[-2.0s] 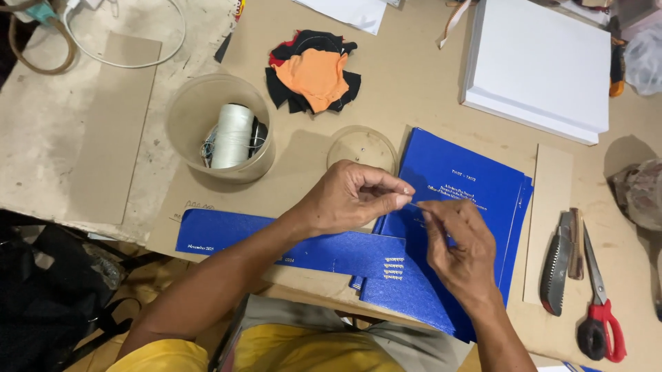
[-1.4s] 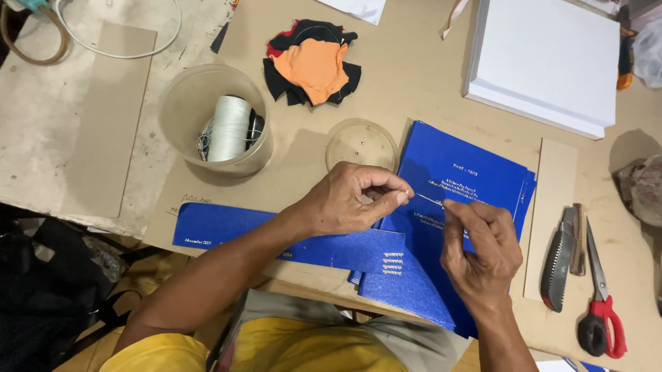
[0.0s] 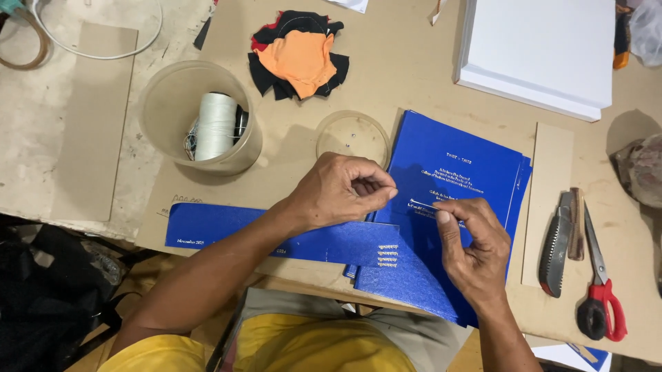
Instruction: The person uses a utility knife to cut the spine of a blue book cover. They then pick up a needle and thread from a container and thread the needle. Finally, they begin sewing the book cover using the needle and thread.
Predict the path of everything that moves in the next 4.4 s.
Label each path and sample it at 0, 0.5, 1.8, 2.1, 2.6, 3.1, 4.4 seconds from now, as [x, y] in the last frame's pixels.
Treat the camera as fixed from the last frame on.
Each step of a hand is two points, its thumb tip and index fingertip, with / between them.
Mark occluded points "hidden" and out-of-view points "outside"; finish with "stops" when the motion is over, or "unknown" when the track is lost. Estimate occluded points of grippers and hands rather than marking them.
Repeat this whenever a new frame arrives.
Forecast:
thin metal needle: [425, 205] [429, 203] [426, 210] [426, 210] [424, 210] [423, 210] [426, 219]
left hand: [394, 192]/[392, 197] [398, 217]/[412, 212] [402, 213]/[414, 198] [401, 213]/[410, 209] [401, 211]/[410, 209] [397, 204]/[405, 201] [396, 202]/[400, 204]
right hand: [443, 212]/[436, 209] [445, 208]/[438, 201] [444, 220]/[438, 216] [441, 217]/[436, 212] [437, 217]/[433, 212] [439, 219]/[435, 215] [441, 233]/[436, 227]

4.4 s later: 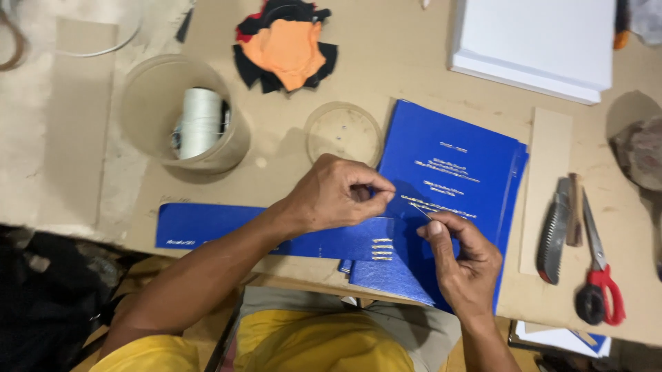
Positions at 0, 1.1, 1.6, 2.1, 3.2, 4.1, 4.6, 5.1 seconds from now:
thin metal needle: [420, 210] [482, 251] [465, 244] [456, 223] [459, 223] [459, 270] [459, 266] [457, 265]
blue book cover with gold lettering: [434, 206] [436, 208] [429, 236] [433, 235] [446, 230] [426, 281] stops
left hand: [388, 194]/[392, 196] [431, 129]/[463, 113] [418, 161]/[460, 144] [441, 192]/[429, 191] [415, 109]/[396, 120] [419, 175]/[429, 172] [417, 174]/[435, 173] [424, 181]/[440, 177]
right hand: [435, 224]/[430, 218] [490, 268]/[487, 259] [467, 269]/[469, 261] [461, 245]/[460, 237] [462, 244]/[463, 235] [458, 291]/[461, 283] [458, 286]/[460, 280] [460, 281]/[462, 275]

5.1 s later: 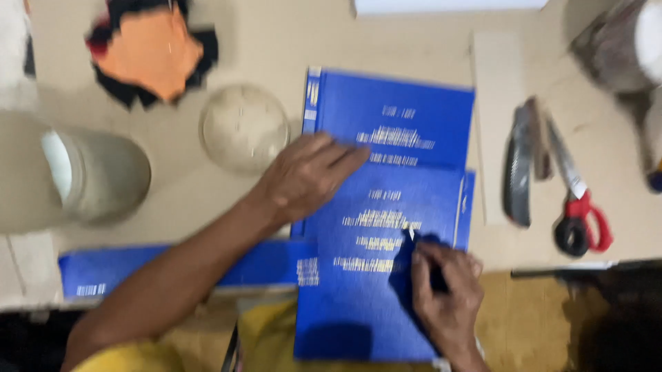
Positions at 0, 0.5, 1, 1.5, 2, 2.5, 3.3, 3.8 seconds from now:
thin metal needle: [413, 236] [395, 235] stops
left hand: [354, 155]/[368, 147] [361, 212]/[372, 223] [362, 222]/[373, 231] [360, 221]/[370, 231] [359, 220]/[370, 230] [362, 220]/[372, 231] [366, 223]/[376, 230] [376, 230]/[377, 232]
right hand: [418, 252]/[418, 245] [404, 259]/[401, 251] [402, 255]/[398, 248] stops

